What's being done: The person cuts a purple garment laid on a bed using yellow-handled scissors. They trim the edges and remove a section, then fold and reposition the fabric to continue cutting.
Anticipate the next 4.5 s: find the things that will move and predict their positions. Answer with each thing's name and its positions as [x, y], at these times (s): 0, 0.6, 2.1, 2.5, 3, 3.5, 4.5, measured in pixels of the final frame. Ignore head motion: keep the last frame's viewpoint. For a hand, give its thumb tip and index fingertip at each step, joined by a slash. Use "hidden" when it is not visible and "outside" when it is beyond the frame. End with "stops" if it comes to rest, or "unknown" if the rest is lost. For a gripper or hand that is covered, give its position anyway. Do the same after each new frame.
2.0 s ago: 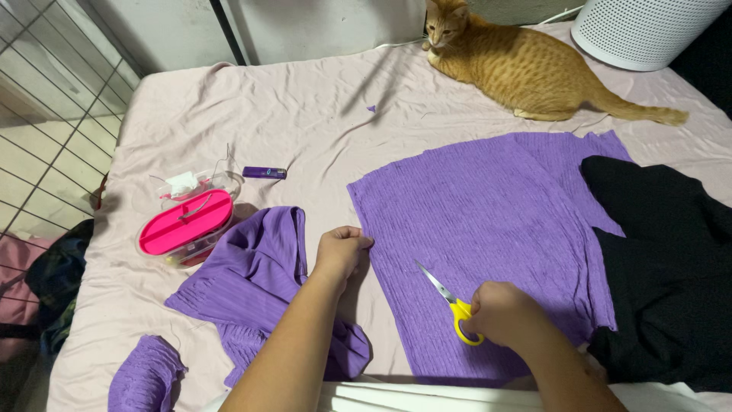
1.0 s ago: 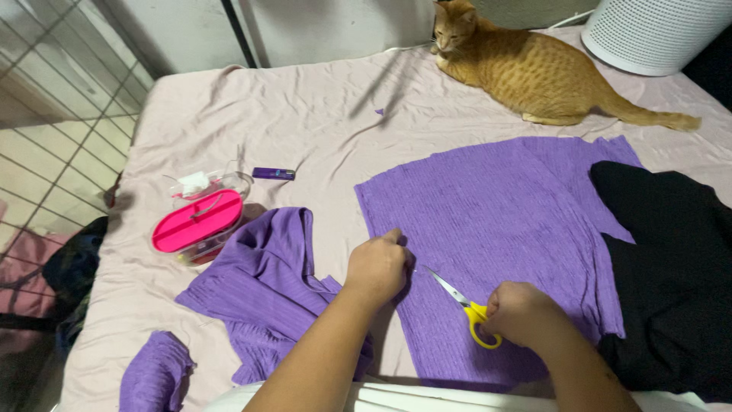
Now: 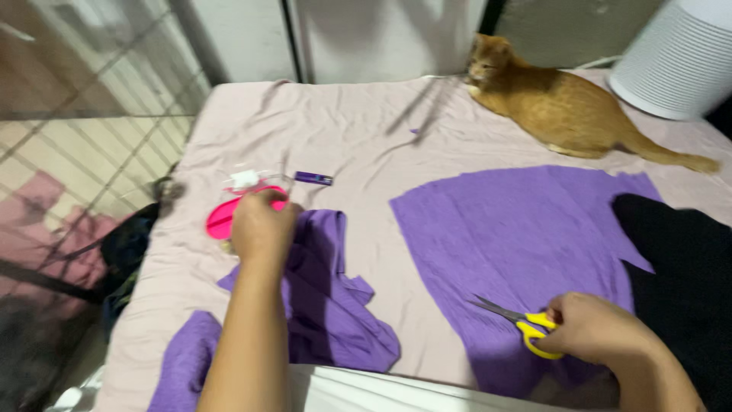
yellow-handled scissors: [525, 320] [518, 319] [435, 323] [416, 319] [570, 297] [561, 320] [537, 326]
large purple ribbed fabric panel: [520, 261] [520, 261] [520, 251] [513, 254] [510, 244] [514, 259] [515, 257]
left hand: [287, 205]/[284, 198] [413, 235]/[401, 239] [413, 269]/[410, 270] [414, 267]/[410, 268] [414, 246]/[401, 252] [397, 187]/[381, 187] [394, 198]/[389, 203]
right hand: [543, 345]/[552, 336] [534, 337]/[541, 333] [436, 319]/[425, 358] [420, 315]/[397, 339] [543, 312]/[574, 331] [551, 353]/[588, 347] [537, 351]/[550, 347]

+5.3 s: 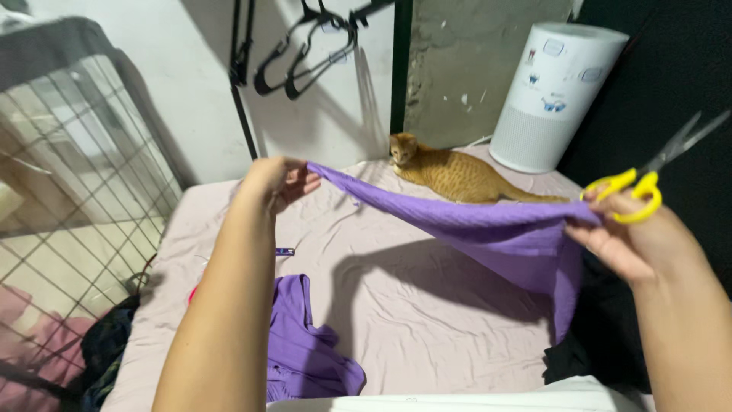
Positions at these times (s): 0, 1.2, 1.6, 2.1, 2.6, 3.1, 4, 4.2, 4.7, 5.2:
yellow-handled scissors: [640, 174] [540, 94] [521, 272] [526, 301] [462, 406] [464, 404] [473, 407] [529, 355] [547, 320] [479, 403]
large purple ribbed fabric panel: [486, 231] [409, 170] [425, 273] [428, 276] [429, 280] [430, 278] [429, 276] [434, 281] stops
left hand: [300, 165]/[305, 167] [264, 202]/[268, 192] [332, 348]/[338, 348] [377, 353]/[378, 356] [405, 363]/[399, 371] [393, 357]/[393, 359] [430, 366]/[421, 374] [431, 369]/[423, 378] [436, 371]/[427, 380] [442, 370]/[434, 376]
right hand: [596, 193]/[596, 193] [506, 112]/[516, 107] [509, 294]/[517, 286] [506, 311]/[523, 324] [454, 392]/outside [456, 389]/outside [472, 399]/outside [501, 357]/[505, 377] [534, 340]/[567, 335] [482, 388]/outside

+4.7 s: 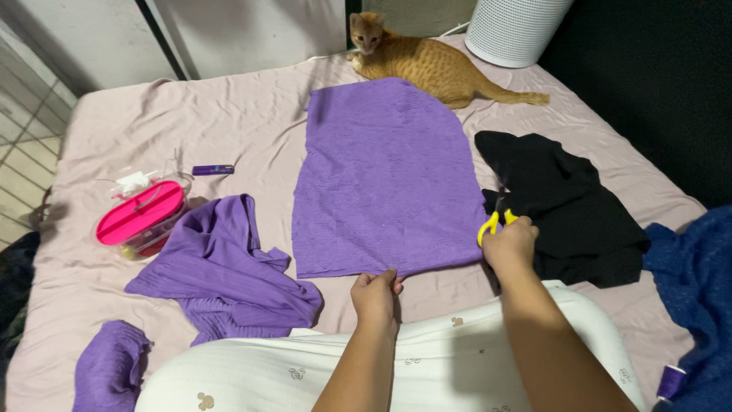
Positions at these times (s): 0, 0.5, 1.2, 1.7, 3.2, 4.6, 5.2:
yellow-handled scissors: [500, 213] [435, 296] [422, 305] [413, 296] [412, 297] [410, 302] [408, 296]
right hand: [486, 232]/[517, 225] [437, 282]/[436, 325] [419, 293]/[434, 337] [402, 286]/[410, 320] [398, 288]/[408, 325] stops

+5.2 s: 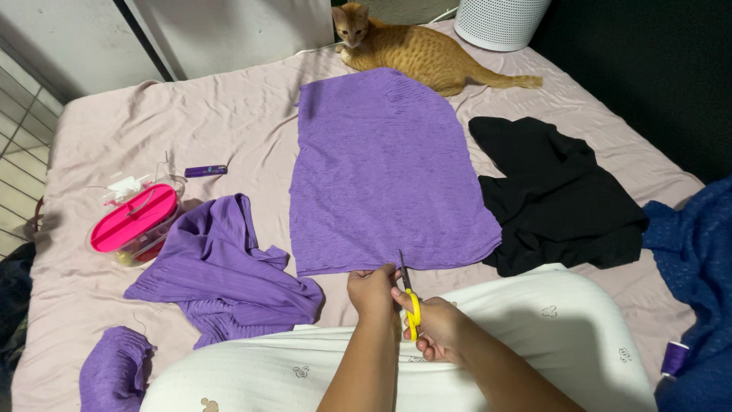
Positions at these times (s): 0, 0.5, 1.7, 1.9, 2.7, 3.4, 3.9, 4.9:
left hand: [389, 263]/[378, 268] [393, 262]/[380, 270] [364, 261]/[346, 264] [361, 263]/[341, 263] [384, 265]/[371, 270] [385, 265]/[368, 270] [387, 262]/[372, 266] [390, 262]/[373, 263]
right hand: [396, 288]/[409, 322] [397, 284]/[401, 324] [385, 285]/[389, 325] [384, 287]/[388, 327] [388, 296]/[396, 330] [390, 302]/[397, 329] stops

